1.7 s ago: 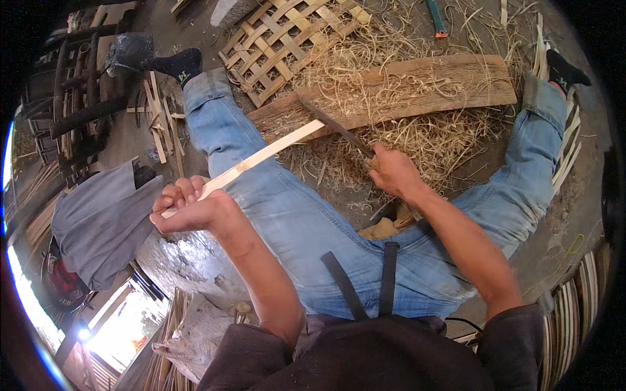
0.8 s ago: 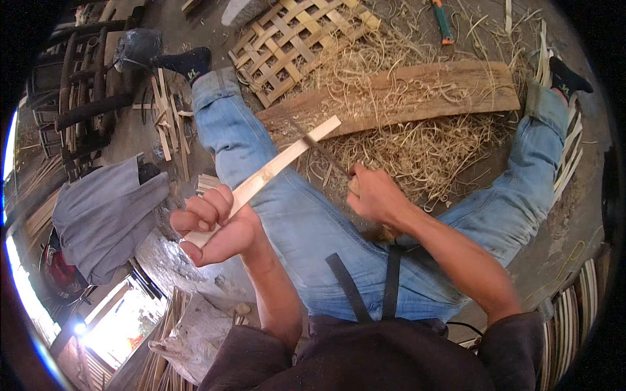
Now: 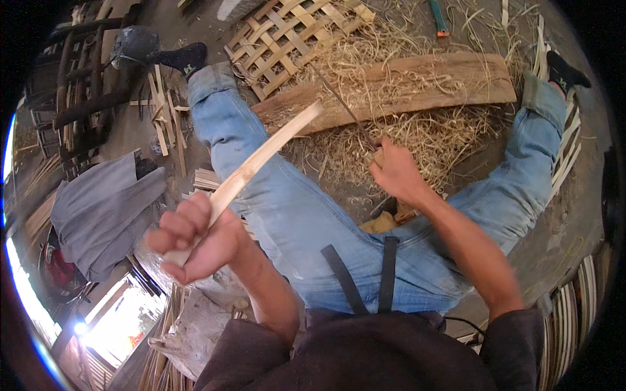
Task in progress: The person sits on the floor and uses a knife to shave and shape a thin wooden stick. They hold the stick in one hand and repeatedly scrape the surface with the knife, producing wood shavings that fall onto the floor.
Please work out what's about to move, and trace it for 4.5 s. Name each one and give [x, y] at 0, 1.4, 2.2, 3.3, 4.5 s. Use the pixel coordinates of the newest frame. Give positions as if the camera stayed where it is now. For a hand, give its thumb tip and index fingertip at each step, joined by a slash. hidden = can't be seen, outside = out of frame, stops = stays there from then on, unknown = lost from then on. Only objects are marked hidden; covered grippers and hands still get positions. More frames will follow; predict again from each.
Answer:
thin pale wooden strip: [245, 174] [255, 191] [309, 217] [311, 216] [345, 239]
large knife with wooden handle: [361, 128] [361, 127] [353, 169] [277, 304] [376, 208]
left hand: [160, 270]/[178, 245] [166, 263]/[187, 247] [307, 227]/[326, 235] [333, 260]/[334, 237] [347, 249]/[356, 262]
right hand: [371, 167]/[378, 154] [343, 149]/[350, 148] [346, 198]/[358, 171] [332, 310]/[333, 298] [412, 220]/[414, 213]

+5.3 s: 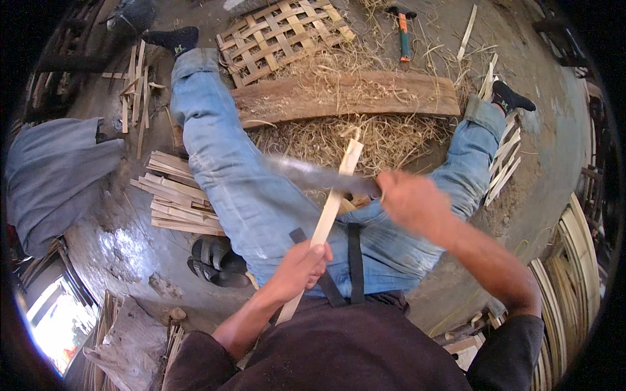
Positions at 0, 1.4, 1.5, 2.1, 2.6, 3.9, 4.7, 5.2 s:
thin pale wooden strip: [323, 229] [322, 213] [322, 210] [321, 158] [302, 167] [315, 193] [314, 184] [305, 192]
large knife with wooden handle: [354, 185] [380, 131] [372, 131] [305, 192] [323, 214] [348, 186] [278, 283] [330, 218]
left hand: [322, 243]/[327, 257] [317, 216]/[331, 224] [319, 215]/[334, 221] [298, 223]/[311, 224] [288, 226]/[305, 231] [297, 242]/[306, 255] [298, 246]/[311, 241] [297, 238]/[309, 236]
right hand: [389, 196]/[394, 185] [364, 157]/[372, 152] [353, 153]/[359, 150] [344, 214]/[350, 204] [363, 208]/[366, 198] [377, 211]/[380, 198] [334, 269]/[342, 263] [361, 233]/[362, 221]

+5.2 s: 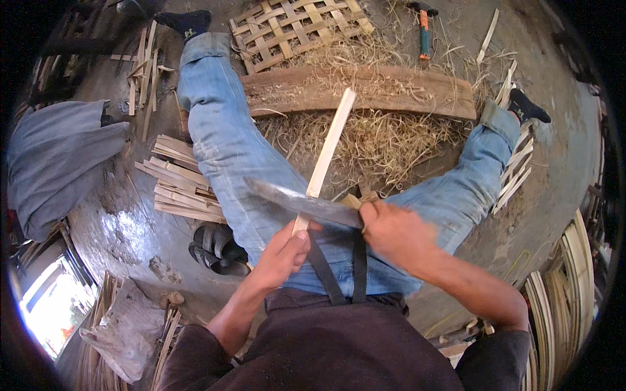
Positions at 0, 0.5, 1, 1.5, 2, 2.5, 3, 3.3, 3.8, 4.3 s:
thin pale wooden strip: [315, 186] [327, 195] [325, 191] [344, 214] [327, 208] [332, 223] [334, 229] [318, 229] [312, 225] [321, 229]
large knife with wooden handle: [339, 214] [361, 175] [340, 226] [408, 147] [351, 237] [392, 180] [400, 146] [398, 175] [371, 199] [383, 154]
left hand: [303, 232]/[316, 231] [311, 245]/[324, 245] [305, 242]/[318, 254] [312, 259]/[322, 270] [307, 235]/[316, 253] [311, 250]/[317, 267] [317, 248]/[323, 261] [307, 250]/[312, 263] [303, 245]/[308, 262] [317, 247]/[330, 246]
right hand: [369, 232]/[371, 220] [386, 208]/[391, 198] [379, 225]/[385, 216] [380, 171]/[387, 164] [380, 245]/[383, 230] [408, 214]/[414, 204] [372, 178]/[380, 168] [404, 212]/[412, 201] [394, 219]/[400, 209] [365, 177]/[377, 164]

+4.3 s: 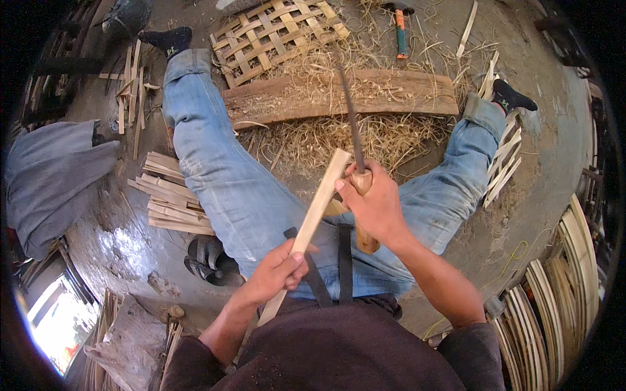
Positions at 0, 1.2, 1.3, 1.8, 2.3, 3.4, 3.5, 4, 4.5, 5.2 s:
thin pale wooden strip: [303, 237] [293, 242] [292, 242] [312, 223] [308, 203] [301, 206] [293, 202] [303, 219] [295, 200] [299, 210]
large knife with wooden handle: [359, 158] [337, 237] [350, 217] [361, 156] [254, 263] [397, 124] [348, 182] [402, 156] [317, 249] [327, 238]
left hand: [301, 254]/[314, 252] [291, 252]/[301, 265] [288, 252]/[297, 267] [307, 244]/[319, 237] [292, 249]/[306, 252] [281, 258]/[291, 272] [280, 249]/[289, 267] [281, 266]/[289, 285] [283, 256]/[294, 254] [280, 259]/[286, 275]
right hand: [341, 182]/[354, 169] [376, 230]/[379, 220] [379, 230]/[383, 219] [335, 178]/[347, 172] [308, 260]/[319, 251] [397, 159]/[403, 153] [375, 202]/[378, 195] [388, 180]/[396, 174] [348, 245]/[351, 231] [360, 244]/[363, 229]

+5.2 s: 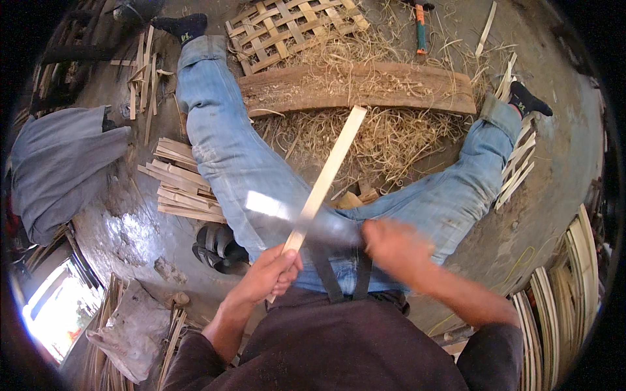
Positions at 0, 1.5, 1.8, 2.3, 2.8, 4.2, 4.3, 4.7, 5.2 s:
thin pale wooden strip: [315, 200] [349, 146] [357, 145] [329, 162] [334, 171] [332, 188] [331, 192] [321, 177] [316, 186]
large knife with wooden handle: [340, 231] [393, 93] [402, 93] [337, 239] [356, 212] [384, 167] [365, 181] [319, 249] [372, 162]
left hand: [292, 250]/[297, 266] [316, 315]/[329, 283] [295, 239]/[304, 222] [295, 214]/[308, 231] [294, 234]/[300, 254] [303, 252]/[311, 240] [299, 256]/[307, 245] [294, 247]/[306, 245] [284, 248]/[299, 262]
right hand: [374, 239]/[378, 224] [364, 110]/[370, 109] [370, 105]/[376, 105] [367, 245]/[373, 225] [388, 224]/[395, 214] [401, 200]/[403, 187] [406, 189]/[411, 177] [358, 260]/[368, 249] [405, 176]/[412, 170]

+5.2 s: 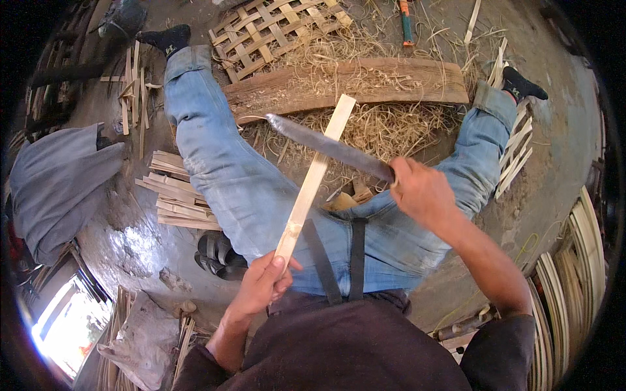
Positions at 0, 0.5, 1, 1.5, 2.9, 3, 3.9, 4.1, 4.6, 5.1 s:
thin pale wooden strip: [309, 190] [324, 166] [300, 161] [316, 194] [299, 159] [296, 159] [311, 201] [319, 185] [317, 110] [291, 40]
large knife with wooden handle: [364, 162] [403, 114] [289, 266] [356, 186] [321, 222] [320, 218] [354, 186] [421, 132] [362, 45] [344, 95]
left hand: [280, 254]/[297, 266] [292, 224]/[307, 243] [273, 222]/[291, 240] [285, 245]/[290, 255] [278, 236]/[286, 245] [279, 233]/[289, 241] [283, 258]/[299, 269] [289, 243]/[304, 251] [284, 65]/[282, 52] [240, 33]/[226, 14]
right hand: [399, 174]/[406, 167] [379, 134]/[388, 127] [332, 275]/[341, 263] [392, 208]/[394, 196] [358, 220]/[358, 210] [358, 218]/[357, 209] [383, 195]/[391, 185] [401, 143]/[409, 139] [307, 79]/[328, 59] [340, 142]/[354, 119]

